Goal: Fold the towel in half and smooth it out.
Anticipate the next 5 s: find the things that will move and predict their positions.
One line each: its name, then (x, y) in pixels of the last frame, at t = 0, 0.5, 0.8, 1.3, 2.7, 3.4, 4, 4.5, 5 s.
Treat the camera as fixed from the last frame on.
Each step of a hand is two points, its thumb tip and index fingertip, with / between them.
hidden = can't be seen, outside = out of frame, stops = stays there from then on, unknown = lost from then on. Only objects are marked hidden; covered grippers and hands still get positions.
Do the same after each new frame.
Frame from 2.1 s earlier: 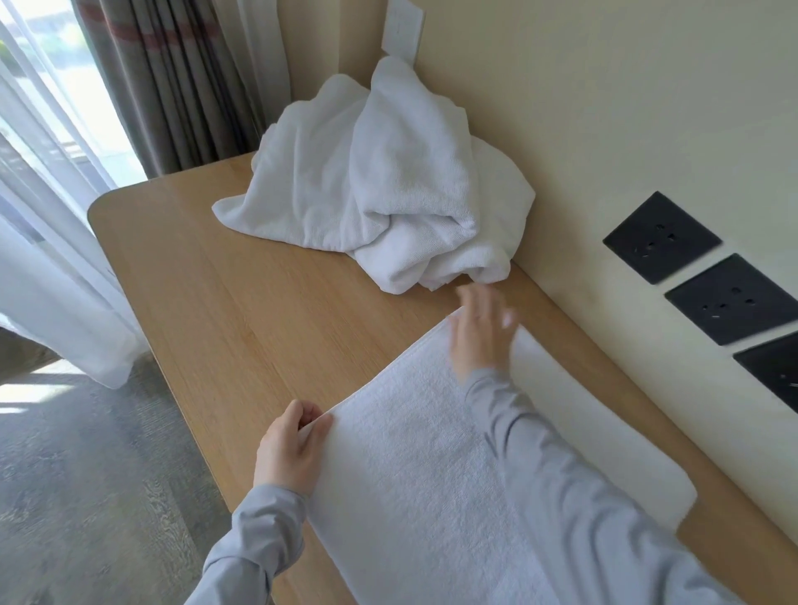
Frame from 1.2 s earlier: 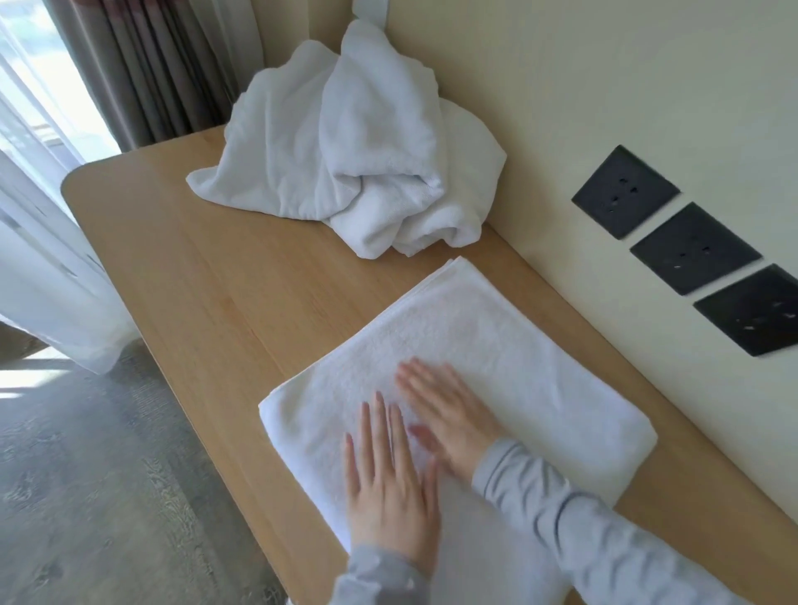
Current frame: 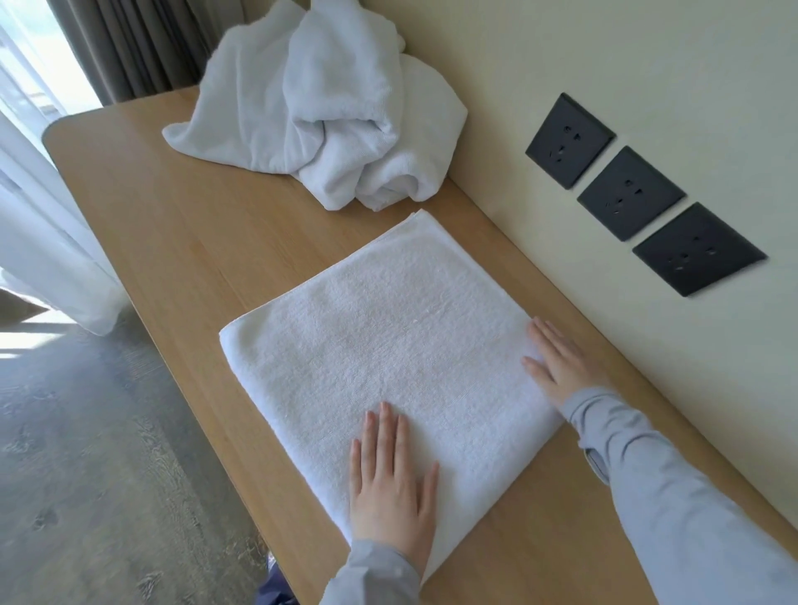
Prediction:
white folded terry towel: (401, 372) (404, 380) (405, 380) (508, 443) outside outside outside (570, 604) outside
left hand: (430, 459)/(399, 415) (308, 409)/(273, 434) (310, 408)/(305, 434) (413, 370)/(387, 376) (650, 572)/(645, 503) (570, 538)/(561, 462) outside/(443, 563) (358, 595)/(433, 559) (537, 496)/(566, 455)
right hand: (526, 356)/(530, 321) (489, 293)/(511, 293) (482, 299)/(514, 298) (639, 430)/(659, 468) (662, 575)/(687, 538) outside outside outside outside

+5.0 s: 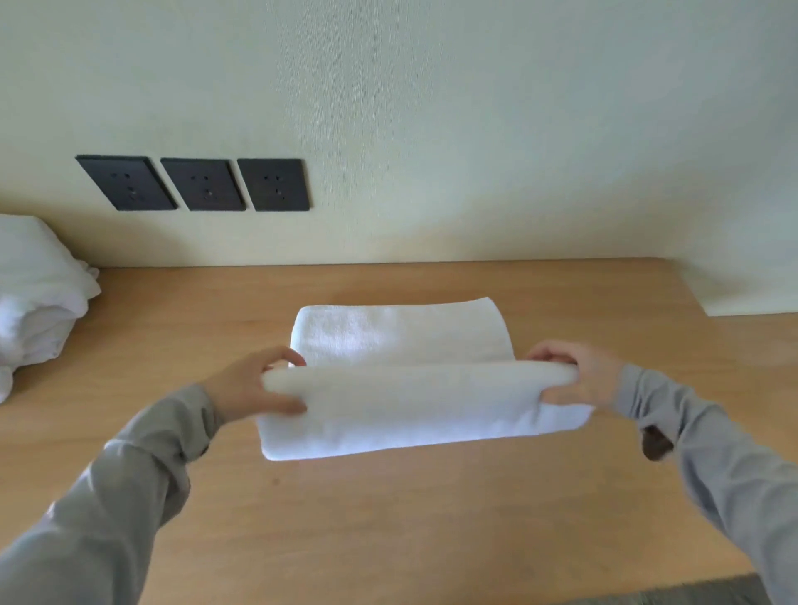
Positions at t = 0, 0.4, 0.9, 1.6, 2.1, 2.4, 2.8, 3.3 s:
white folded terry towel: (414, 384) (408, 323) (405, 344) (408, 332) (407, 336) stops
left hand: (305, 412)/(308, 371) (284, 243)/(318, 294) (310, 298)/(291, 306) (411, 313)/(400, 279) (375, 315)/(358, 277) (378, 317)/(363, 280) (342, 319)/(323, 284) (335, 332)/(303, 297)
right hand: (540, 400)/(522, 367) (498, 266)/(511, 266) (483, 287)/(501, 286) (452, 288)/(453, 271) (459, 319)/(470, 287) (460, 320)/(470, 289) (474, 327)/(484, 290) (500, 354)/(518, 329)

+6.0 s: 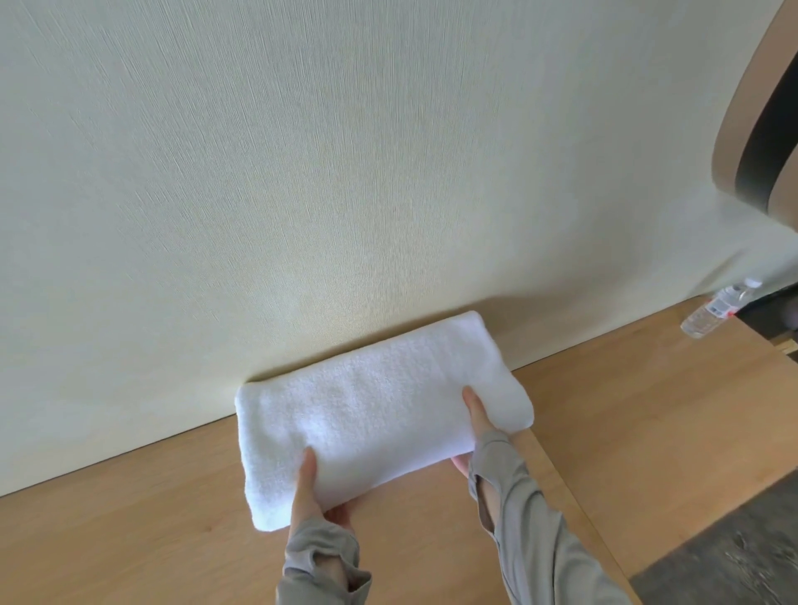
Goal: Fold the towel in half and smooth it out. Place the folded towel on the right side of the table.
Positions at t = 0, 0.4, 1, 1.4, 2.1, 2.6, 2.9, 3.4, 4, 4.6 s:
white folded terry towel: (378, 414) (380, 408) (383, 398) (387, 398) (433, 361) stops
left hand: (314, 443)/(327, 473) (308, 446)/(326, 475) (366, 497)/(334, 403) (343, 448)/(316, 391) outside unknown
right hand: (457, 386)/(475, 412) (461, 404)/(467, 411) (426, 425)/(423, 379) (421, 400)/(418, 367) outside unknown

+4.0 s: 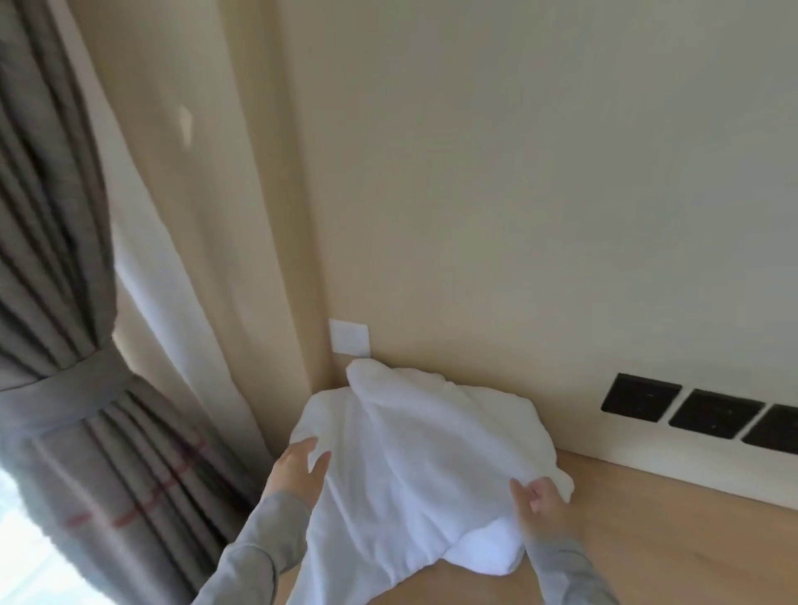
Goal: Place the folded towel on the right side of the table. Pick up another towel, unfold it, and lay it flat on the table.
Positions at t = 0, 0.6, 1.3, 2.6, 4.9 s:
large white towel: (421, 474) (423, 465) (409, 436) outside outside
left hand: (324, 451)/(314, 435) (372, 363)/(359, 361) (341, 328)/(335, 338) outside/(746, 486) (621, 591)/(571, 551)
right hand: (511, 483)/(520, 506) (477, 463)/(501, 476) (527, 390)/(539, 399) outside outside

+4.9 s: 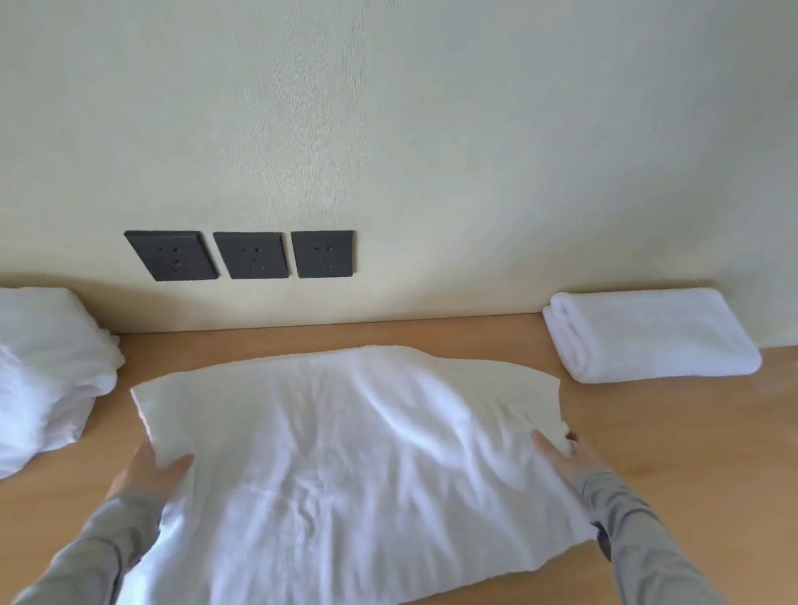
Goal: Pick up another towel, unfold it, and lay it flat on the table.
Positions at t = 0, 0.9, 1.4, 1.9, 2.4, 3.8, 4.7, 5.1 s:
large white towel: (355, 474) (406, 463) (375, 433) (367, 428) (357, 428) (331, 480) (314, 480) (329, 466)
left hand: (191, 451)/(155, 433) (251, 452)/(239, 418) (243, 383)/(246, 393) (238, 369)/(233, 360) (225, 373)/(234, 373) (221, 391)/(217, 375) (237, 467)/(224, 462) (178, 504)/(161, 483)
right hand: (525, 436)/(563, 431) (283, 427)/(296, 409) (263, 386)/(273, 413) (264, 374)/(269, 397) (240, 372)/(231, 383) (238, 384)/(232, 374) (264, 327)/(271, 322) (335, 302)/(345, 293)

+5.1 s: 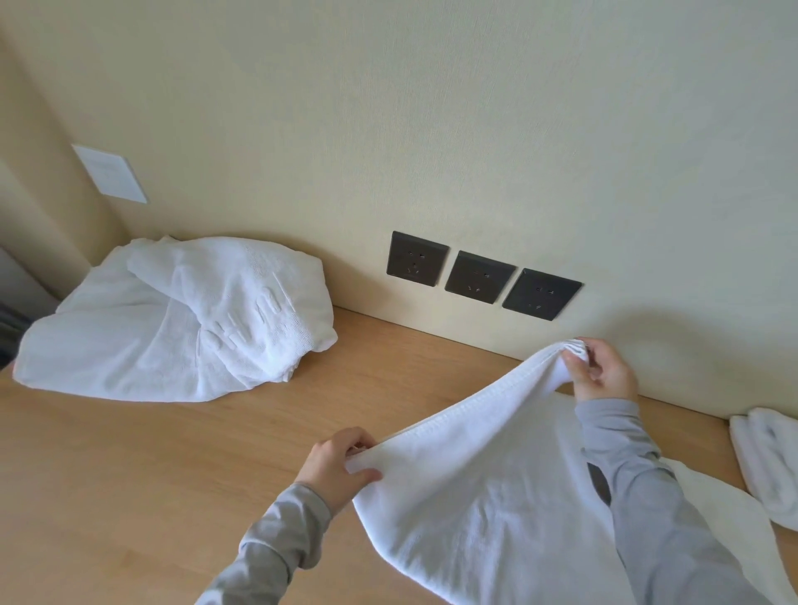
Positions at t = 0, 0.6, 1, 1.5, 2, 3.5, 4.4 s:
large white towel: (530, 505) (540, 511) (526, 500) (556, 422) outside hidden outside
left hand: (378, 475)/(378, 454) (376, 484)/(372, 458) (353, 447)/(336, 447) (372, 300)/(361, 304) outside unknown
right hand: (561, 349)/(568, 343) (589, 376)/(590, 366) (574, 358)/(583, 352) (714, 282)/(711, 287) outside unknown

